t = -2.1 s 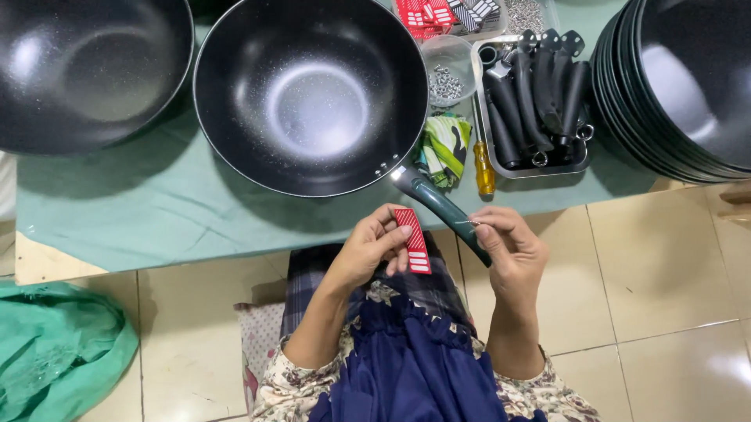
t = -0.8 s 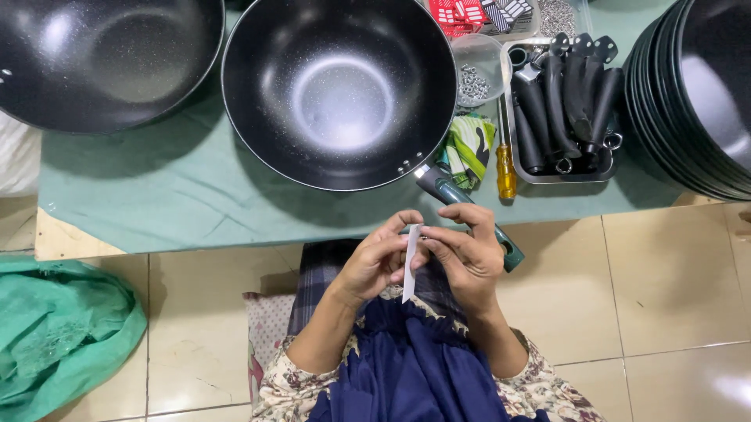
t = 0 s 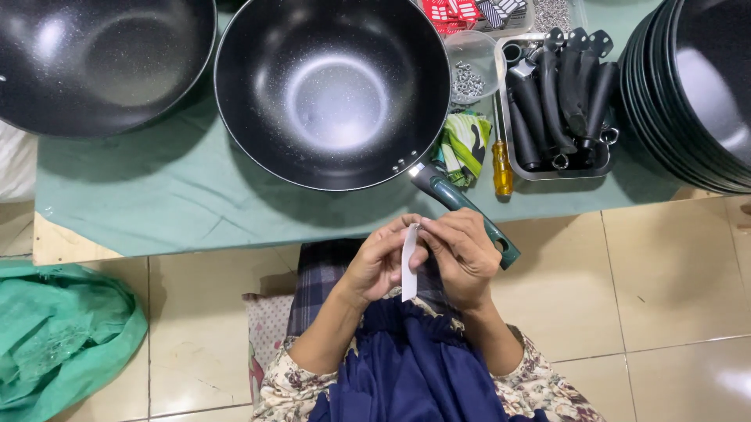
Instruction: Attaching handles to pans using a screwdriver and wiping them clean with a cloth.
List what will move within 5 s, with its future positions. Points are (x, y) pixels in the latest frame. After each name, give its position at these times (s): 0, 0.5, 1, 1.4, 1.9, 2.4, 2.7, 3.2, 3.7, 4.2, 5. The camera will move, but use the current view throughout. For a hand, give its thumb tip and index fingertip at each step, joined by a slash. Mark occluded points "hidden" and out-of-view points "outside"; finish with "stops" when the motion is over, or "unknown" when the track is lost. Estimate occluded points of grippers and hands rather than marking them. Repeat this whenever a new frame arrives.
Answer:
red and white paper tag: (408, 263) (402, 246) (410, 235) (413, 236) (421, 226) (431, 189) (456, 188) (472, 236) (513, 209) (522, 172) (519, 162)
thin clear plastic tag string: (419, 224) (445, 215) hidden hidden hidden hidden hidden hidden hidden hidden hidden
left hand: (407, 230)/(423, 222) (398, 219)/(414, 208) (406, 207)/(419, 196) (408, 208)/(420, 198) (415, 197)/(423, 186) (427, 163)/(428, 158) (440, 160)/(442, 156) (463, 200)/(464, 200) (506, 179)/(504, 175) (518, 156)/(519, 154) (528, 148)/(528, 148)
right hand: (419, 226)/(423, 222) (456, 188)/(458, 182) (426, 206)/(422, 199) (429, 204)/(426, 195) (433, 194)/(435, 186) (440, 161)/(436, 150) (448, 166)/(448, 149) (471, 215)/(466, 209) (513, 181)/(505, 179) (518, 170)/(530, 161) (511, 157)/(516, 155)

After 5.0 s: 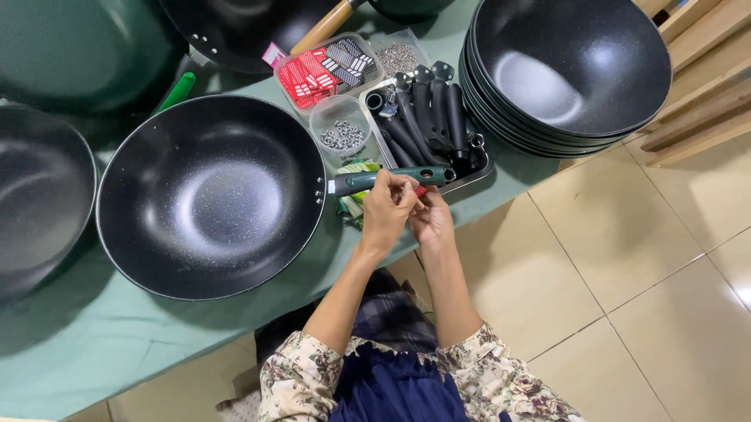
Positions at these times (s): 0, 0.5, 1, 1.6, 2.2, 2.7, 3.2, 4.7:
red and white paper tag: (420, 192) (423, 192) (419, 202) (415, 214) (422, 206) (421, 206) hidden (428, 202)
left hand: (409, 184)/(410, 184) (420, 178)/(425, 173) (424, 180)/(424, 167) (418, 181)/(421, 169) (416, 182)/(419, 172) (415, 182)/(419, 173) (421, 178)/(429, 172) (428, 183)/(427, 155)
right hand: (420, 186)/(423, 183) (427, 192)/(445, 168) (438, 201)/(450, 165) (429, 190)/(452, 175) (425, 194)/(457, 173) (427, 194)/(459, 172) (442, 200)/(453, 170) (433, 197)/(446, 182)

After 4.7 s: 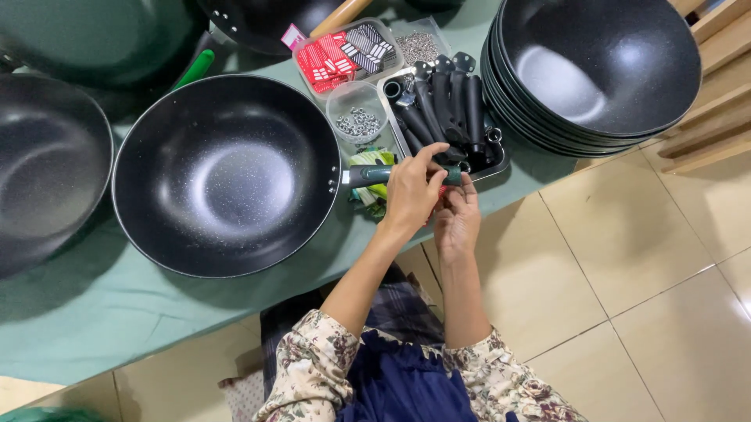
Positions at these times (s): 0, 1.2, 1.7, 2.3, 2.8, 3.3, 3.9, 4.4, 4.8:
red and white paper tag: (442, 195) (438, 202) (428, 194) hidden hidden hidden (434, 192) (431, 194) (427, 193)
thin clear plastic tag string: hidden hidden hidden hidden hidden hidden (464, 180) (444, 171) hidden
left hand: (445, 175)/(446, 146) (444, 177)/(447, 152) (428, 175)/(430, 153) (427, 175)/(430, 154) (442, 171)/(450, 156) (454, 166)/(463, 147) (436, 172)/(440, 157) (439, 171)/(437, 149) (444, 178)/(450, 145)
right hand: (448, 190)/(462, 175) (458, 190)/(454, 192) (436, 184)/(445, 168) (440, 190)/(471, 167) (443, 208)/(453, 168) (445, 212)/(453, 173) (465, 187)/(472, 177) (442, 176)/(444, 171) (441, 179)/(444, 172)

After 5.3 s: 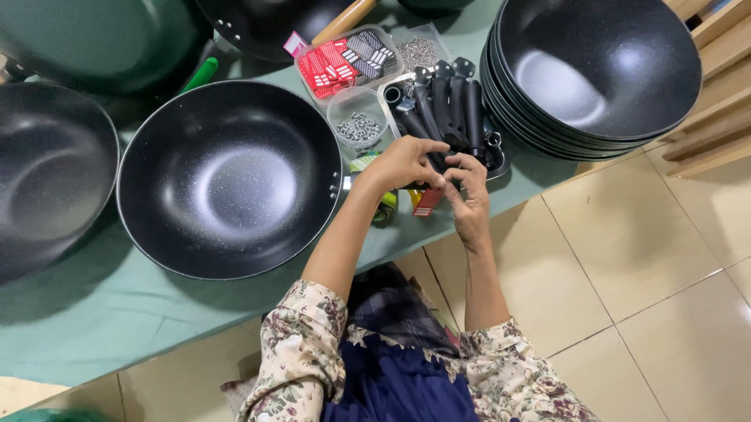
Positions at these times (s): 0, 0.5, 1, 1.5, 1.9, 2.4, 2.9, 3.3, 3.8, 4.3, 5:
red and white paper tag: (427, 200) (432, 200) (437, 197) (445, 189) (444, 190) (443, 191) (442, 192) (442, 192) hidden hidden hidden
left hand: (443, 185)/(450, 151) (444, 184)/(442, 177) (440, 176)/(437, 176) (439, 175)/(435, 174) stops
right hand: (441, 180)/(442, 181) (452, 178)/(449, 179) (446, 176)/(446, 174) (447, 173)/(448, 166) (449, 172)/(452, 166) (449, 172)/(453, 168) stops

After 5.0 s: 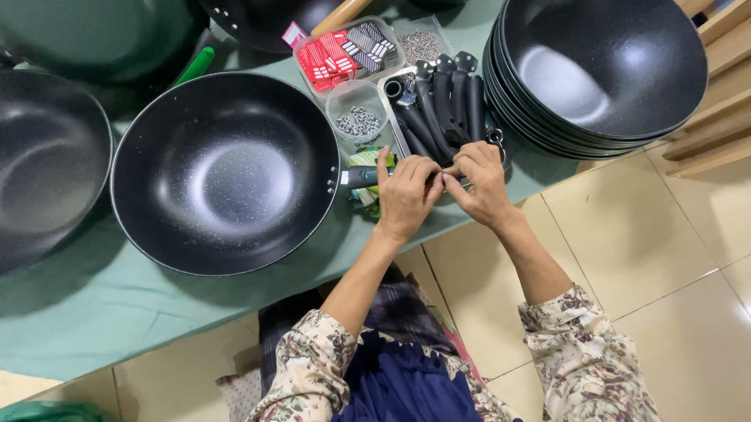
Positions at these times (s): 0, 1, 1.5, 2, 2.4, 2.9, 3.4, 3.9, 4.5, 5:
red and white paper tag: hidden hidden (433, 197) (419, 205) (427, 195) stops
green patterned cloth: (367, 179) (367, 179) (367, 179) (367, 179) (371, 172) (359, 218) (410, 172) (420, 170) (408, 171) (380, 173)
left hand: (440, 171)/(436, 170) (437, 177)/(434, 174) (435, 177)/(432, 175) (375, 214)/(377, 205) (348, 222)/(343, 205) (343, 217)/(340, 211) (358, 193)/(365, 189) (351, 191)/(372, 191) (348, 190)/(362, 193) (328, 194)/(358, 188)
right hand: (444, 173)/(451, 173) (440, 180)/(446, 180) (445, 178)/(445, 174) (422, 202)/(417, 195) (351, 213)/(359, 189) (372, 237)/(370, 230) (406, 203)/(406, 193) (421, 198)/(419, 190) (411, 201)/(407, 194) (385, 206)/(379, 198)

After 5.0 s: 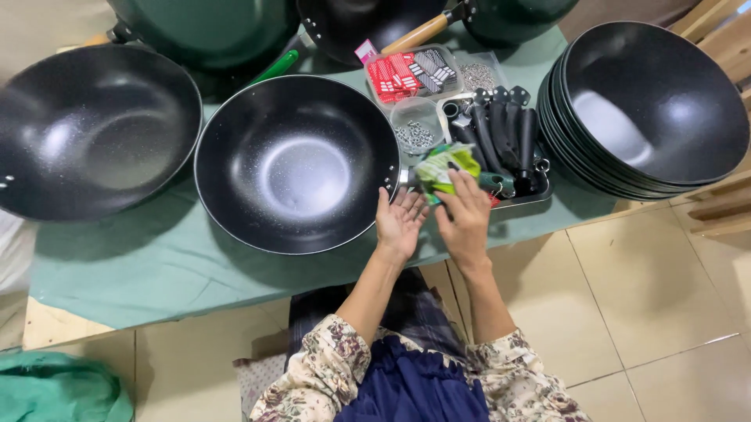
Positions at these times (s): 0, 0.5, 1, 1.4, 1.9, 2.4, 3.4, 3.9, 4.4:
green patterned cloth: (446, 168) (363, 148) (335, 141) (281, 218) (263, 156) (317, 149) (211, 180) (288, 78) (377, 119)
left hand: (380, 188)/(407, 188) (300, 224)/(306, 208) (238, 228)/(204, 212) (235, 227)/(213, 209) (231, 225)/(211, 209) (232, 226)/(200, 203) (242, 230)/(212, 207) stops
right hand: (439, 202)/(436, 194) (378, 173)/(371, 163) (338, 158)/(342, 139) (291, 223)/(289, 222) (275, 164)/(267, 160) (328, 159)/(319, 150) (217, 192)/(190, 161) (282, 85)/(274, 65) (373, 112)/(376, 95)

